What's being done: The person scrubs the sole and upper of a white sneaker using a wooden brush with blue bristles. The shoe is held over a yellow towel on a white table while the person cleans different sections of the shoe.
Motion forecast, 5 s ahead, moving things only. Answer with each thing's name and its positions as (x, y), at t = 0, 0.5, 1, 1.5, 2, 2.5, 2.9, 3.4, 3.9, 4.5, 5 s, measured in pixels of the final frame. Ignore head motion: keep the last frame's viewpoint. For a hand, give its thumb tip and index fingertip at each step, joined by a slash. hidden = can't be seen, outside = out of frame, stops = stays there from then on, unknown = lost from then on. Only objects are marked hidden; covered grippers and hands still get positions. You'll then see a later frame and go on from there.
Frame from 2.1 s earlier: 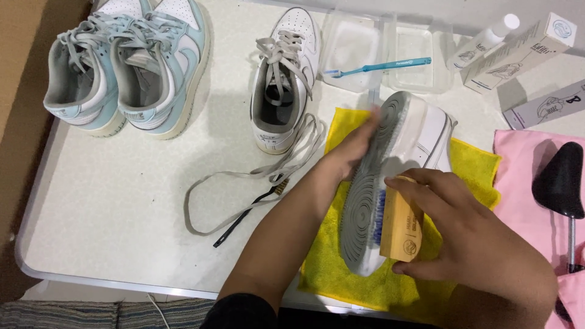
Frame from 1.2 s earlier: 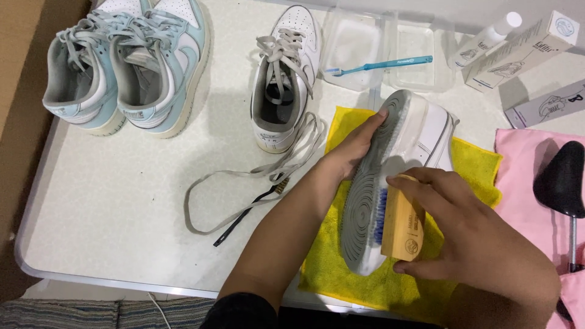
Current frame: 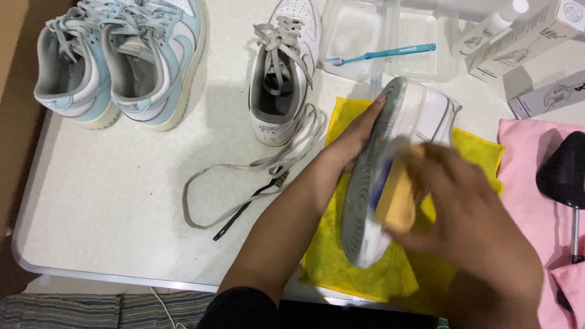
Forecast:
wooden brush with blue bristles: (398, 190) (422, 124) (410, 155) (400, 177) (404, 254) (407, 219) (372, 278) (384, 252) (422, 84) (385, 177) (361, 280)
left hand: (381, 93)/(395, 103) (379, 92)/(401, 108) (382, 92)/(405, 118) (381, 93)/(400, 112) (378, 97)/(397, 111) (374, 101)/(393, 102) (374, 100)/(393, 103) (376, 101)/(391, 100) (381, 95)/(406, 117) (384, 95)/(408, 126) (383, 99)/(397, 106)
right hand: (385, 229)/(399, 151) (395, 165)/(431, 94) (395, 201)/(431, 120) (389, 219)/(411, 146) (392, 295)/(443, 240) (392, 248)/(448, 197) (361, 311)/(374, 270) (367, 288)/(388, 238) (397, 123)/(430, 57) (368, 214)/(386, 154) (341, 306)/(363, 281)

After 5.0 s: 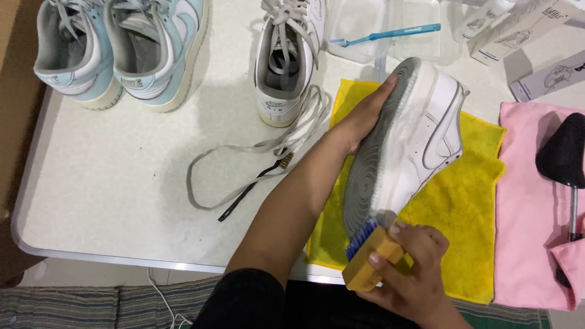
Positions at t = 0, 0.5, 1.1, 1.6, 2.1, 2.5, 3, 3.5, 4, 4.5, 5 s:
wooden brush with blue bristles: (370, 256) (451, 268) (397, 241) (367, 272) (422, 148) (376, 264) (422, 130) (389, 249) (435, 85) (457, 58) (403, 210)
left hand: (393, 74)/(403, 86) (391, 76)/(401, 86) (389, 76)/(402, 88) (390, 77)/(405, 90) (392, 76)/(405, 83) (390, 77)/(405, 83) (393, 78)/(419, 94) (392, 79)/(409, 84) (394, 78)/(422, 94) (390, 75)/(408, 82) (396, 77)/(408, 86)
right hand: (350, 283)/(374, 255) (458, 321)/(487, 253) (370, 270)/(409, 232) (360, 300)/(370, 283) (400, 179)/(445, 131) (364, 295)/(380, 272) (396, 161)/(434, 112) (369, 285)/(394, 249) (406, 122)/(439, 66) (449, 71)/(476, 31) (378, 243)/(412, 196)

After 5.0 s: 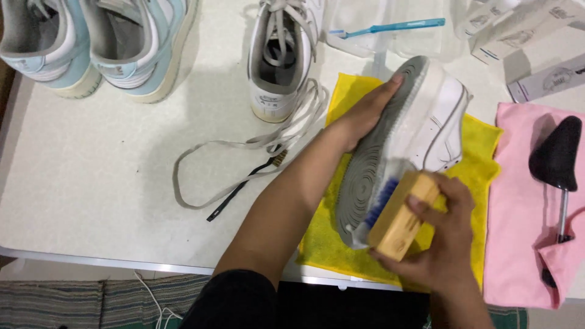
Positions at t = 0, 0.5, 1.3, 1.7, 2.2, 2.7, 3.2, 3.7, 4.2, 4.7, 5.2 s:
wooden brush with blue bristles: (400, 214) (401, 248) (407, 248) stops
left hand: (398, 74)/(409, 83) (398, 73)/(404, 84) (398, 73)/(405, 86) (396, 72)/(401, 84) (392, 71)/(395, 86) stops
right hand: (373, 247)/(411, 201) (368, 274)/(422, 247) (378, 275)/(430, 251) (381, 275)/(434, 247) (381, 275)/(433, 246) (378, 274)/(431, 250) (377, 274)/(433, 252) (377, 274)/(431, 251) (378, 274)/(432, 251) (380, 275)/(433, 249) (380, 274)/(433, 245)

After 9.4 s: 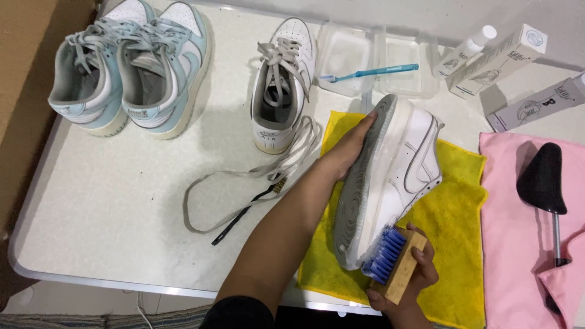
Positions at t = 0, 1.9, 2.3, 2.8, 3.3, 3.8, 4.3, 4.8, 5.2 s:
wooden brush with blue bristles: (395, 262) (496, 150) (349, 33) (358, 30) (373, 32) (425, 96) (412, 114) (378, 241) (374, 260)
left hand: (373, 109)/(380, 121) (377, 109)/(390, 128) (378, 113)/(389, 124) (378, 113)/(391, 123) (374, 110)/(386, 121) (376, 109)/(390, 124) (377, 108)/(394, 127) (374, 109)/(387, 120) (374, 108)/(385, 116)
right hand: (373, 288)/(415, 254) (468, 147)/(486, 108) (333, 51)/(365, 6) (339, 50)/(375, 4) (354, 52)/outside (410, 125)/(433, 56) (400, 153)/(418, 85) (378, 271)/(373, 220) (364, 298)/(378, 236)

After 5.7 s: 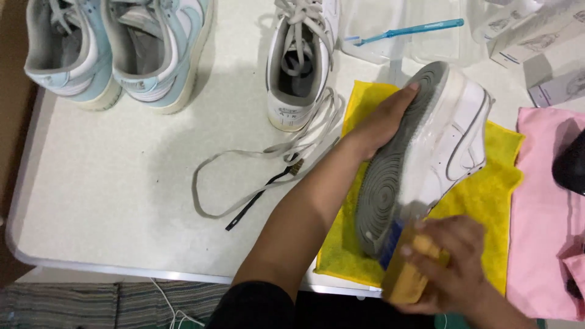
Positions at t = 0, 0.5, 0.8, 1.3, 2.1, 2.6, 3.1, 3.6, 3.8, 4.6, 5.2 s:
white sneaker with grey sole, unlaced: (423, 154) (425, 152) (425, 153) (417, 159) (422, 154) (423, 155) (424, 157) (428, 158) (449, 153) (447, 139) (424, 173)
wooden brush with blue bristles: (407, 263) (413, 255) (427, 192) (469, 59) (416, 208) (428, 268) (480, 234) (484, 236) (520, 259) (496, 292) (536, 255)
left hand: (413, 82)/(417, 85) (417, 80)/(422, 87) (417, 79)/(424, 87) (418, 79)/(436, 98) (420, 80)/(429, 97) (420, 79)/(423, 89) (420, 80)/(421, 92) (422, 77)/(429, 96) (420, 74)/(437, 79) (375, 99)/(407, 88) (352, 211)/(340, 113)
right hand: (394, 294)/(415, 236) (398, 287)/(413, 234) (402, 229)/(426, 159) (436, 96)/(466, 25) (389, 252)/(404, 182) (430, 291)/(445, 242) (520, 266)/(491, 217) (527, 265)/(491, 217) (570, 290)/(526, 233) (562, 327)/(511, 243) outside/(530, 215)

